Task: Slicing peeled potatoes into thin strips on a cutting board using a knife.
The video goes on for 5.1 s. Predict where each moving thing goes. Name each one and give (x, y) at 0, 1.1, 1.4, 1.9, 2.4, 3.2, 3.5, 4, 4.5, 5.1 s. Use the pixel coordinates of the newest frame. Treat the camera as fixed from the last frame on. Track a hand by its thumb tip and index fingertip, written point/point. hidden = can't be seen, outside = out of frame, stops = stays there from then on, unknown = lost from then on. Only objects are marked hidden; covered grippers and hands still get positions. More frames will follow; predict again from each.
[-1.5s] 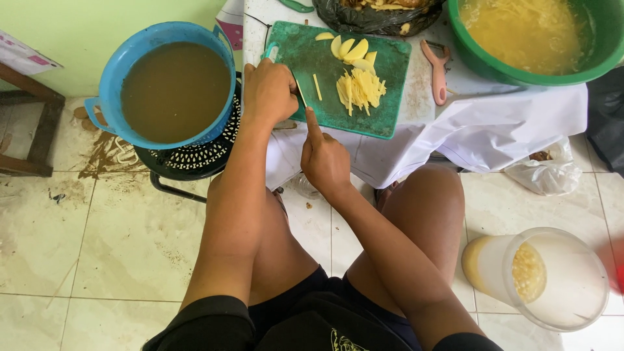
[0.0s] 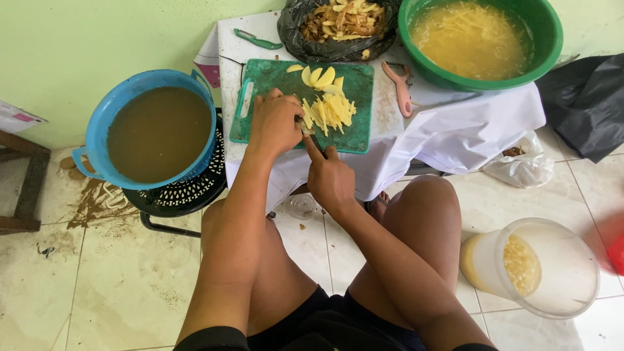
black-handled kitchen knife: (311, 134) (313, 136) (310, 136) (293, 126) (303, 119) (290, 123) (290, 128) (291, 129) (291, 132) (289, 123)
peeled potato slice: (331, 90) hidden hidden (266, 74) (284, 116) stops
left hand: (295, 124)/(302, 119) (327, 80)/(320, 72) (319, 77)/(322, 63) (264, 83)/(257, 92) (272, 110)/(276, 99) (270, 123)/(279, 116) (267, 124)/(274, 124) stops
right hand: (318, 161)/(306, 135) (317, 160)/(308, 136) (311, 162)/(307, 133) (306, 157)/(300, 131) (312, 146)/(309, 120) (299, 149)/(294, 125) (298, 158)/(296, 130) (300, 161)/(297, 133) (301, 164)/(299, 135) (296, 155)/(295, 126)

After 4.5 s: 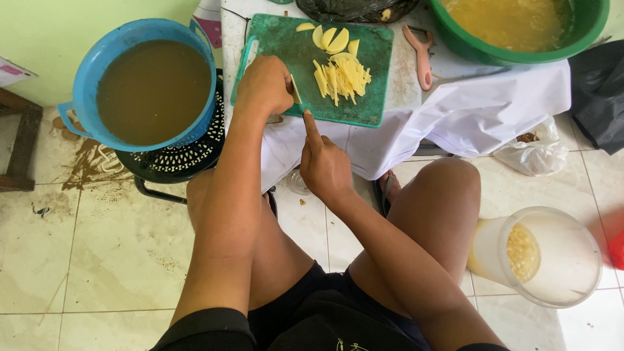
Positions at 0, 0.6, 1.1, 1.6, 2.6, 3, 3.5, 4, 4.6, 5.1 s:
black-handled kitchen knife: (302, 108) (299, 97) (306, 100) (300, 104) (308, 91) (299, 103) (299, 104) (295, 94) (296, 104) (295, 105)
right hand: (310, 144)/(311, 112) (306, 134)/(306, 102) (312, 138)/(313, 105) (307, 140)/(307, 108) (314, 126)/(315, 94) (306, 139)/(305, 106) (307, 140)/(305, 108) (301, 129)/(302, 97) (305, 140)/(304, 108) (303, 144)/(304, 109)

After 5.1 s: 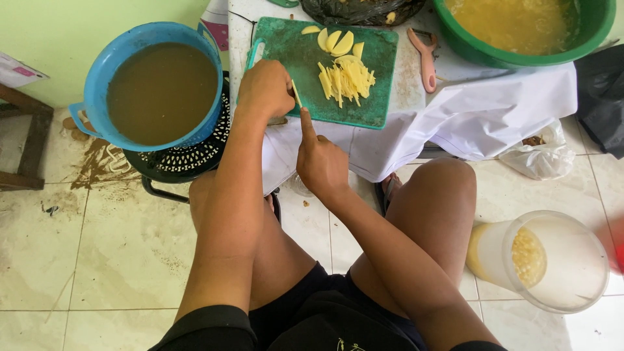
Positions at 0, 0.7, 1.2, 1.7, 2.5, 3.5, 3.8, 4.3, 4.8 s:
black-handled kitchen knife: (300, 106) (302, 89) (299, 101) (297, 105) (307, 86) (297, 104) (295, 101) (312, 91) (323, 92)
peeled potato slice: (293, 93) (295, 96) (293, 93) (293, 93) (292, 92) (292, 89) (291, 88) (301, 88) (311, 88)
left hand: (274, 99)/(282, 101) (277, 101)/(286, 101) (277, 99)/(282, 100) (275, 98)/(280, 101) (274, 99)/(282, 99) (274, 97)/(278, 99) (276, 97)/(280, 98) (284, 94)/(287, 96) (306, 90)/(309, 84)
right hand: (308, 145)/(309, 110) (306, 123)/(309, 92) (305, 139)/(309, 105) (304, 144)/(303, 109) (310, 124)/(314, 91) (303, 141)/(305, 108) (303, 139)/(303, 104) (320, 120)/(318, 91) (330, 116)/(330, 87)

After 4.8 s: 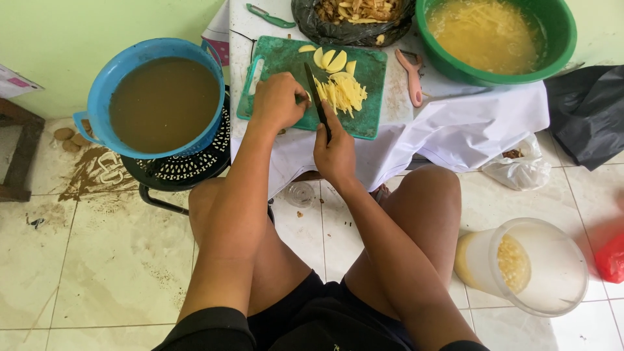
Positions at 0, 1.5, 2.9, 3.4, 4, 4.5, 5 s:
black-handled kitchen knife: (319, 104) (331, 108) (410, 85) (403, 89) (414, 85) (411, 81) (401, 90)
peeled potato slice: (307, 100) (327, 96) hidden hidden hidden hidden hidden
left hand: (302, 102)/(306, 97) (312, 106)/(323, 99) (342, 80)/(344, 84) (340, 84)/(344, 88) (343, 80)/(346, 74) (337, 83)/(346, 73) (334, 80)/(346, 70)
right hand: (326, 126)/(325, 100) (341, 134)/(331, 111) (434, 86)/(429, 83) (434, 85)/(425, 84) (442, 90)/(433, 87) (439, 88)/(431, 83) (424, 102)/(418, 90)

